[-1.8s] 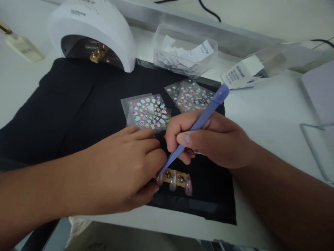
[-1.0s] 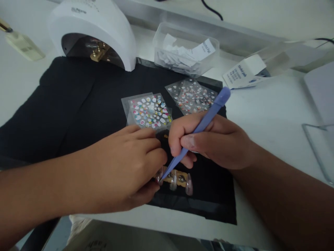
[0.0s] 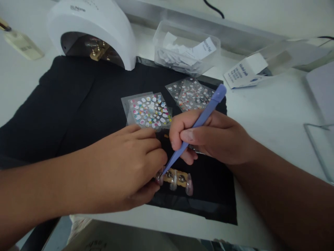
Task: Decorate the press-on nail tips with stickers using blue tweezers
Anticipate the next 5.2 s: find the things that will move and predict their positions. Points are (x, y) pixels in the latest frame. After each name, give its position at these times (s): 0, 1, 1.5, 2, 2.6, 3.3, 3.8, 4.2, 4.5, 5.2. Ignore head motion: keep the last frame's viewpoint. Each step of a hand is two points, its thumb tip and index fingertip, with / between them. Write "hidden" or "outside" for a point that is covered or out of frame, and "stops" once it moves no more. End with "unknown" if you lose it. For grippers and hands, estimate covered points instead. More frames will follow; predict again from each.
blue tweezers: (193, 131) hidden hidden (67, 205) (83, 214) (84, 213) (83, 222) (85, 221) (77, 243) (73, 218)

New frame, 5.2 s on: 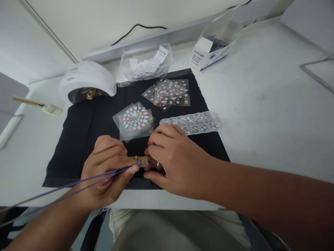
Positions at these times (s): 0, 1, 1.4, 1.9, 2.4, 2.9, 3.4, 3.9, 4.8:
blue tweezers: (83, 184) (223, 176) (243, 84) (216, 89) (221, 100) (208, 104) hidden hidden hidden
sheet of white and colorful stickers: (135, 119) (135, 119) (141, 118) (145, 120) (141, 114) (133, 100) (131, 104) (138, 104) (137, 117)
left hand: (134, 163)/(139, 164) (165, 151)/(151, 165) (138, 121)/(134, 105) (140, 127)/(137, 116) (139, 121)/(137, 108) (133, 103)/(131, 93) (121, 112)/(99, 76) (137, 137)/(130, 117) (128, 136)/(120, 107)
right hand: (143, 172)/(150, 160) (187, 133)/(180, 128) (217, 82)/(191, 86) (211, 84)/(184, 97) (218, 104)/(179, 111) (199, 103)/(173, 110) unknown

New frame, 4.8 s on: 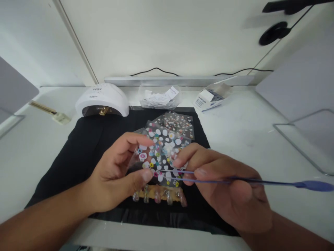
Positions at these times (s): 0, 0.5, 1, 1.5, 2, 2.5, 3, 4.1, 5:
blue tweezers: (243, 181) (246, 198) (233, 194) (246, 191) (236, 184) (228, 182) (226, 182) (225, 193) (221, 188)
sheet of white and colorful stickers: (161, 153) (155, 149) (154, 175) (163, 172) (167, 172) (168, 174) (168, 176) (166, 167) (168, 170)
left hand: (151, 170)/(154, 146) (147, 156)/(147, 139) (151, 173)/(156, 157) (153, 171)/(162, 155) (156, 168)/(165, 160) (156, 176)/(166, 172) (157, 179)/(166, 176) (157, 173)/(163, 155) (156, 175)/(170, 167)
right hand: (247, 187)/(197, 178) (260, 214)/(194, 193) (237, 201)/(184, 187) (249, 195)/(198, 178) (243, 192)/(195, 176) (237, 191)/(192, 179) (241, 195)/(193, 184) (255, 210)/(203, 184) (235, 213)/(196, 182)

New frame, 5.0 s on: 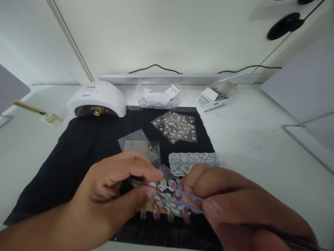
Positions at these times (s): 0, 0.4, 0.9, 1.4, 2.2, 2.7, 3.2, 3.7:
blue tweezers: hidden hidden (240, 209) (238, 211) (237, 216) hidden hidden (216, 245)
sheet of white and colorful stickers: (168, 194) (164, 208) (155, 226) (154, 230) (152, 235) (154, 238) (163, 220) (168, 203)
left hand: (153, 189)/(170, 183) (159, 196)/(175, 185) (162, 204)/(176, 196) (161, 210)/(176, 202) (163, 211)/(175, 205) (160, 206)/(173, 193) (157, 198)/(169, 183) (160, 201)/(173, 187)

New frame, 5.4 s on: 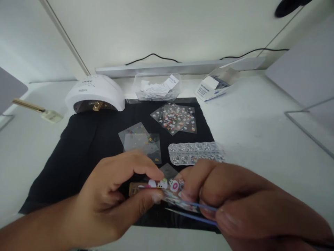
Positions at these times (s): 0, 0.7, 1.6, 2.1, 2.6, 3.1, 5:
blue tweezers: (214, 216) (211, 209) (206, 201) (204, 197) (205, 197) (206, 200) hidden
sheet of white and colorful stickers: (170, 191) (168, 187) (169, 184) (170, 184) (171, 187) (170, 188) (166, 194)
left hand: (159, 194)/(169, 184) (157, 192)/(172, 177) (155, 184)/(170, 175) (157, 184)/(169, 179) (158, 184)/(170, 179) (158, 181)/(168, 174) (155, 187)/(170, 172)

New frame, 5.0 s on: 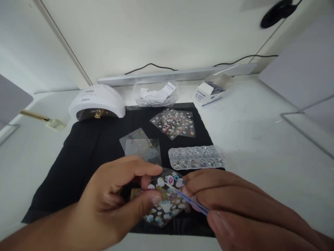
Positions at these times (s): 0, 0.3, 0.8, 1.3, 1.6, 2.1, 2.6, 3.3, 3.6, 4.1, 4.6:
blue tweezers: hidden (211, 210) (257, 163) (236, 170) (234, 171) hidden hidden (255, 184) (249, 186) (218, 188) (198, 178)
sheet of white and colorful stickers: (164, 197) (165, 202) (133, 150) (130, 142) stops
small yellow sticker: hidden (169, 182) (171, 171) (156, 175) (157, 176) (159, 184) (160, 186) (164, 188) (159, 194) (161, 211) (154, 205)
left hand: (154, 191)/(167, 176) (155, 193)/(165, 157) (131, 137)/(129, 126) (147, 179)/(153, 182) (147, 175)/(154, 178) (152, 185)/(155, 185) (155, 194)/(156, 192) (157, 201)/(157, 190) (134, 175)/(138, 159) (152, 217)/(158, 188) (152, 209)/(157, 195)

